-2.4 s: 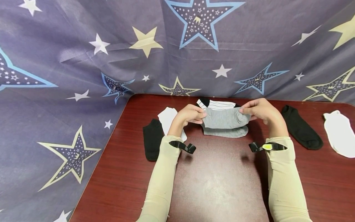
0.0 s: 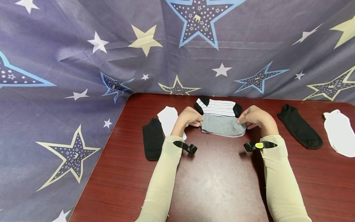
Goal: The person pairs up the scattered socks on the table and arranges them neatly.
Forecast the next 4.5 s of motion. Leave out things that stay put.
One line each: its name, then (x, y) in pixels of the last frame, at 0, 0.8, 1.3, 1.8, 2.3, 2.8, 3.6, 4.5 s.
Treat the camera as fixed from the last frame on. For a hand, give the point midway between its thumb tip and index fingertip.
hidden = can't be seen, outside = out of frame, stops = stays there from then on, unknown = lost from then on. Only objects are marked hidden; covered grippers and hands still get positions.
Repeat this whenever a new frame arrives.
gray ankle sock: (222, 125) (220, 124) (219, 123) (219, 124) (217, 131) stops
left hand: (199, 119) (196, 118) (196, 117) (195, 115) (174, 103) (155, 105) (158, 107) (160, 106)
right hand: (232, 123) (230, 121) (229, 121) (229, 119) (228, 112) (199, 108) (180, 113) (176, 114)

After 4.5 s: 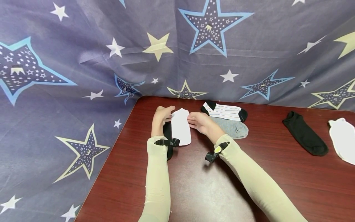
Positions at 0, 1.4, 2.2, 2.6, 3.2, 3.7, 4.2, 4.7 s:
white ankle sock: (181, 127) (183, 125) (188, 118) (198, 116) (219, 119) (224, 123) (224, 124) (230, 119)
left hand: (168, 108) (176, 111) (183, 107) (192, 104) (203, 105) (203, 113) (200, 114) (201, 111)
right hand: (183, 116) (183, 115) (183, 114) (191, 112) (206, 112) (210, 117) (219, 125) (229, 115)

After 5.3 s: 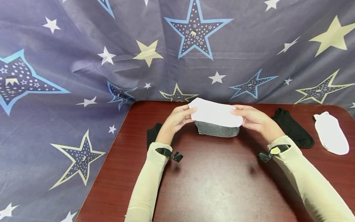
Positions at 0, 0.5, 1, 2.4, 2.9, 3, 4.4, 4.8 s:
white ankle sock: (215, 113) (219, 118) (221, 121) (218, 126) (220, 135) (220, 135) (219, 144) (220, 145)
left hand: (192, 109) (194, 115) (195, 117) (192, 121) (194, 129) (194, 130) (196, 136) (196, 138)
right hand: (224, 111) (228, 114) (231, 117) (229, 125) (230, 131) (230, 132) (227, 140) (227, 141)

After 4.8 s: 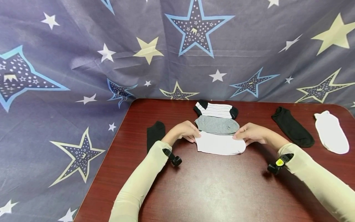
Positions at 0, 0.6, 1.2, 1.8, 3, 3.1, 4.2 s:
right hand: (228, 139) (227, 136) (227, 137) (229, 137) (232, 137) (232, 137) (239, 127)

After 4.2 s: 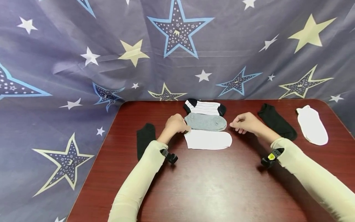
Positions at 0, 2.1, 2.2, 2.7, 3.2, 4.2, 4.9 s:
white ankle sock: (312, 125) hidden hidden hidden (291, 125) (267, 120) (251, 117)
left hand: (183, 130) (283, 133) (284, 133) (288, 130) (284, 131) (259, 112) (243, 107)

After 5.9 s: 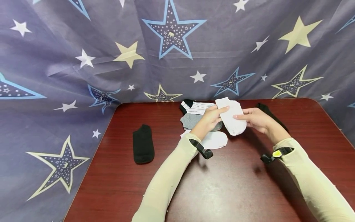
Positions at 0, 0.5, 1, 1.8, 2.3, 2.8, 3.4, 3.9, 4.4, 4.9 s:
white ankle sock: (231, 116) (227, 115) (223, 114) (217, 113) (217, 114) (215, 114) (212, 116) (211, 117) (209, 119) (207, 122)
left hand: (224, 107) (215, 109) (208, 107) (200, 107) (199, 109) (195, 111) (192, 107) (190, 111) (187, 111) (183, 115)
right hand: (228, 116) (227, 117) (225, 119) (224, 118) (226, 119) (224, 116) (222, 117) (220, 118) stops

